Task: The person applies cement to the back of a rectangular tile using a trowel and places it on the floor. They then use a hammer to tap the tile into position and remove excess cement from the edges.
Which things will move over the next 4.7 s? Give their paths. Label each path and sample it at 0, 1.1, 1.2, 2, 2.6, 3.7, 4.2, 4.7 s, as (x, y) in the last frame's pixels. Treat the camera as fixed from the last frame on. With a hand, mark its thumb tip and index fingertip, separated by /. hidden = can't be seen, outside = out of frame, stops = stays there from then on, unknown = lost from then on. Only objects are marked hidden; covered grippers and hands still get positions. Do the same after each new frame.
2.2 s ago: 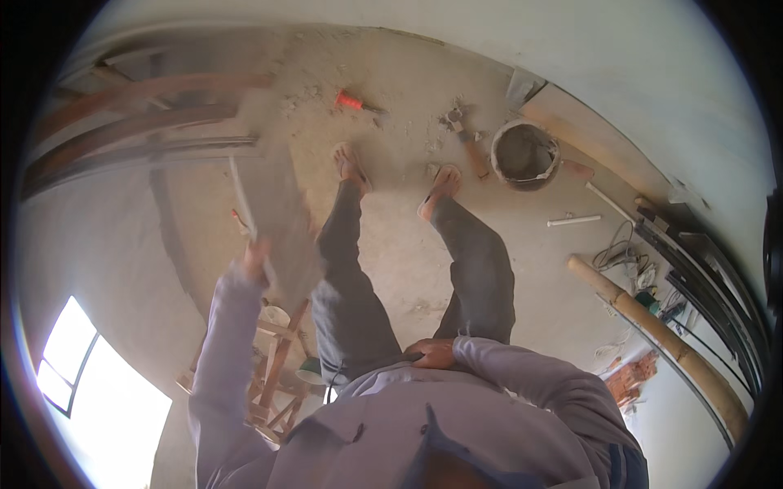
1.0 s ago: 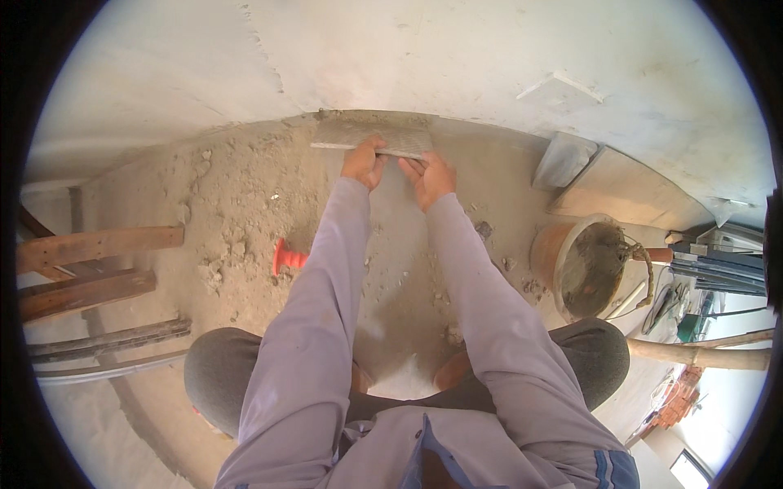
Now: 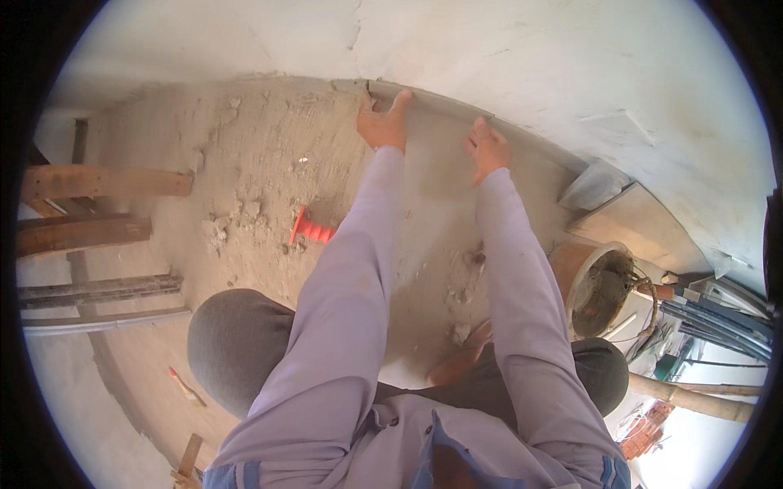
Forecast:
rectangular gray tile: (428, 105) (429, 109) (429, 109) (423, 108) (427, 107) (410, 182) stops
chisel with orange-red grip: (321, 232) (321, 232) (321, 232) (321, 232) (321, 232) (316, 254) (351, 176) (354, 162)
hammer with wooden handle: (494, 291) (494, 291) (494, 291) (494, 291) (494, 291) (494, 291) (494, 283) (409, 311)
left hand: (408, 94)/(365, 93) (394, 93)/(365, 96) (394, 93)/(364, 97) (397, 95)/(365, 96) (410, 92)/(377, 92) (313, 262)/(316, 246) (368, 152)/(367, 164) (370, 135)/(371, 147)
right hand: (478, 118)/(476, 124) (474, 143)/(483, 133) (474, 143)/(482, 133) (476, 124)/(483, 128) (491, 117)/(496, 124) (498, 214)/(496, 216) (499, 288)/(506, 273) (417, 306)/(440, 292)

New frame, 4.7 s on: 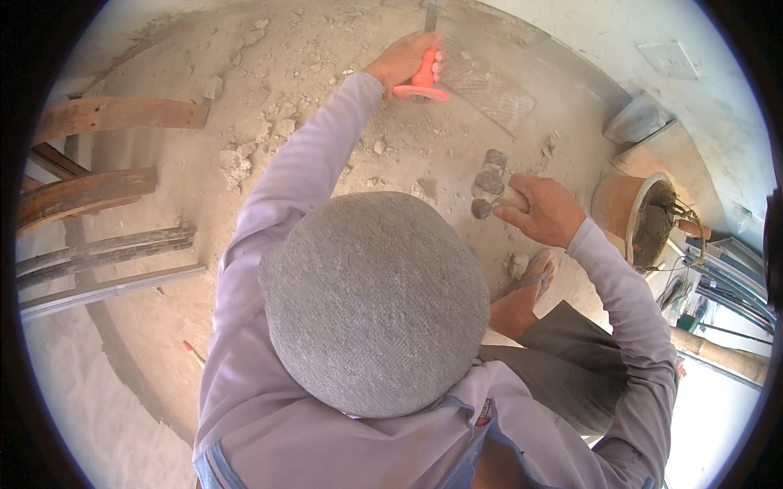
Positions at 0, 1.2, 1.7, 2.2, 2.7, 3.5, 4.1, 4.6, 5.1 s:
hammer with wooden handle: (520, 199) (488, 179) (488, 159) (497, 153) (495, 147) (492, 159) (490, 151) stops
left hand: (440, 35)/(439, 48) (429, 23)/(440, 43) (428, 26)/(439, 45) (430, 27)/(442, 47) (428, 29)/(440, 48) (431, 29)/(441, 49) (428, 26)/(440, 46) stops
right hand: (499, 213)/(518, 200) (451, 205)/(459, 182) (448, 200)/(454, 176) (456, 166)/(467, 149) (460, 174)/(460, 162) (462, 179)/(452, 163) (456, 167)/(446, 148) (460, 172)/(457, 158) (457, 164)/(450, 147)

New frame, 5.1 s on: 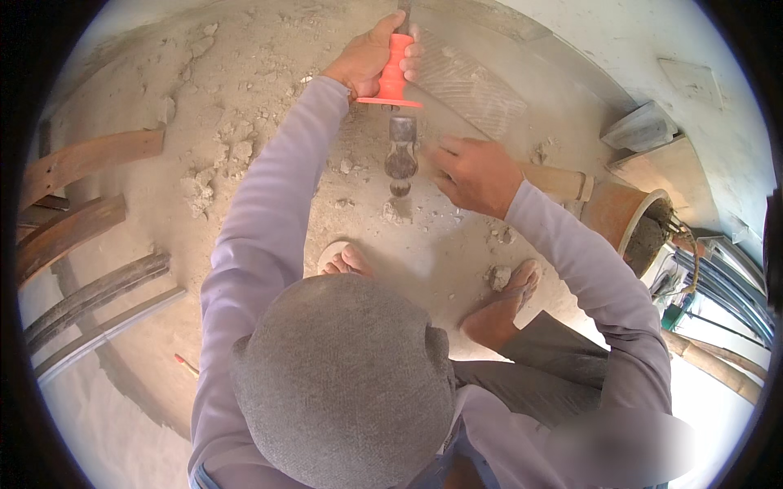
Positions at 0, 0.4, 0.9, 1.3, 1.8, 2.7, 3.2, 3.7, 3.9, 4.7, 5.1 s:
rectangular gray tile: (466, 89) (466, 89) (466, 89) (466, 89) (461, 86) (460, 40) (468, 15) (468, 15) (464, 13) (480, 12) (474, 42)
chisel with orange-red grip: (399, 48) (399, 47) (351, 109) (339, 179) stops
hammer with wooden handle: (481, 171) (478, 169) (504, 194) (492, 215) stops
left hand: (404, 15)/(421, 37) (403, 17)/(416, 40) (370, 73)/(364, 87) (413, 80)/(402, 62) (417, 58)/(392, 39) (394, 41)/(378, 32) (398, 4)/(377, 7) (401, 30)/(376, 9) (414, 37)/(374, 7) outside (422, 29)/(404, 31)
right hand: (438, 180)/(430, 161) (437, 179)/(423, 161) (465, 212)/(449, 190) (460, 234)/(456, 209) (486, 151)/(507, 103) (508, 86)/(513, 61) (521, 45)/(523, 46) (532, 33)/(533, 45) (530, 33)/(533, 45) (544, 29)/(543, 34) (538, 58)/(536, 57)

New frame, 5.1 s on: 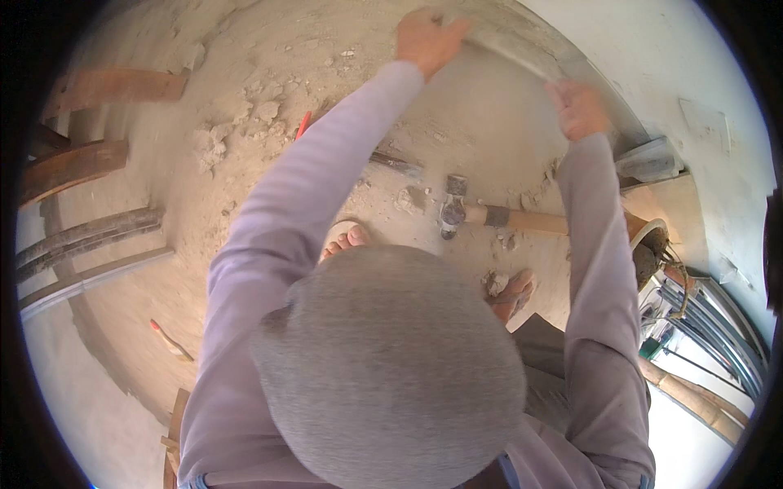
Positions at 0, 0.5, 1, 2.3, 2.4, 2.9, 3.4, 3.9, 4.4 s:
rectangular gray tile: (511, 51) (511, 82) stops
chisel with orange-red grip: (373, 156) (352, 149) (411, 114) (537, 62) (538, 61) (552, 69) (532, 76) (349, 111) (375, 97)
hammer with wooden handle: (500, 218) (500, 218) (496, 225) (521, 184) (511, 167) (522, 174) (542, 194) (488, 219) (480, 214)
left hand: (467, 29)/(445, 28) (378, 159)/(379, 119) (427, 73)/(429, 96) (517, 8)/(512, 14) (514, 7)/(511, 13) (516, 7)/(514, 13) (500, 30)/(502, 43) (334, 120)/(323, 83) (425, 49)/(383, 41)
right hand: (566, 78)/(563, 77) (529, 140)/(533, 130) (481, 238)/(495, 217) (553, 153)/(549, 164) (521, 133)/(521, 144) (542, 141)/(538, 150) (536, 177)/(536, 183) (479, 226)/(490, 208) (520, 93)/(518, 79)

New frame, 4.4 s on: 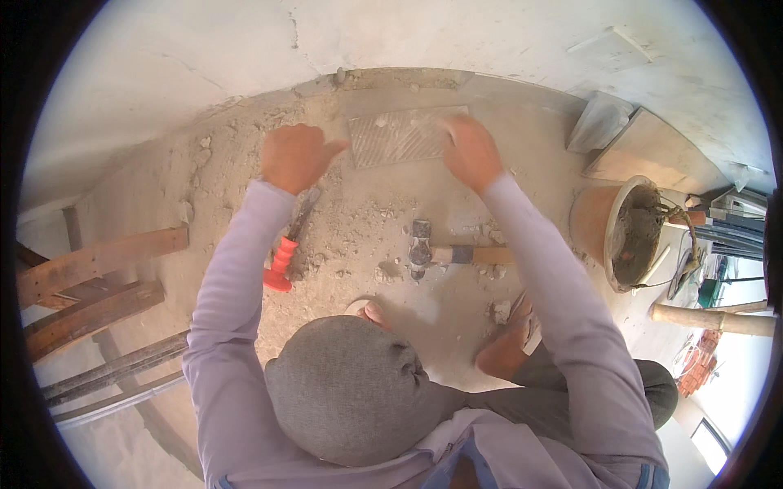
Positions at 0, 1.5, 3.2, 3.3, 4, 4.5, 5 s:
rectangular gray tile: (407, 136) (407, 107) (408, 104) (407, 106) (643, 189) (650, 236) (640, 320)
metal trowel with wooden handle: (673, 215) (673, 215) (673, 215) (673, 215) (673, 215) (673, 215) (646, 218)
left hand: (345, 146)/(314, 152) (358, 125)/(343, 120) (347, 96)/(347, 97) (344, 99)/(346, 97) (550, 56)/(592, 182) (602, 136)/(645, 182) (604, 240)/(627, 266)
right hand: (444, 138)/(438, 125) (457, 117)/(461, 110) (463, 88)/(467, 93) (462, 93)/(466, 97) (671, 131)/(640, 92) (596, 269)/(590, 256) (664, 211)/(665, 204)

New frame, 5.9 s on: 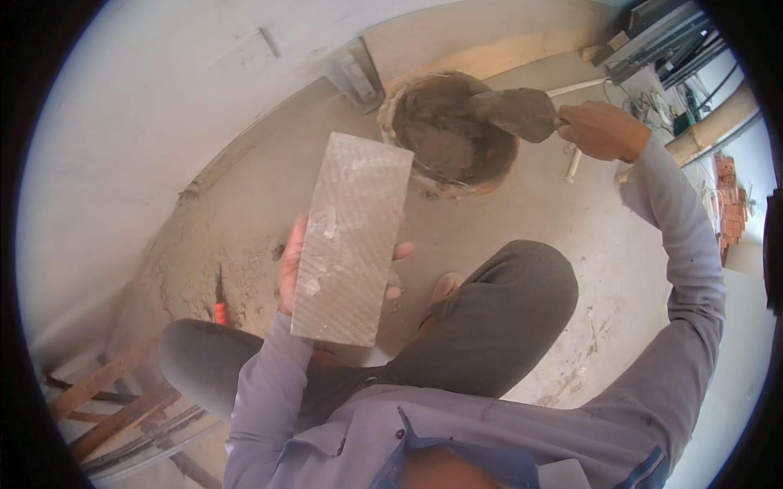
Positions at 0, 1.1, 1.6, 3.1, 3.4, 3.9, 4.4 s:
rectangular gray tile: (351, 240) (348, 238) (348, 243) (345, 234) (391, 199) (453, 160) (439, 159)
metal trowel with wooden handle: (529, 115) (525, 137) (504, 139) (494, 158) (526, 139) (494, 156) (522, 176)
left hand: (304, 213)/(371, 196) (300, 216)/(364, 201) (297, 220)/(365, 205) (299, 212)/(359, 198) (355, 166)/(407, 157) (415, 126)/(452, 120) (396, 127)/(435, 112)
right hand: (575, 140)/(578, 135) (549, 135)/(566, 146) (528, 136)/(552, 147) (530, 193)/(531, 201) (560, 206)/(561, 196) (516, 204)/(528, 192) (543, 215)/(550, 204)

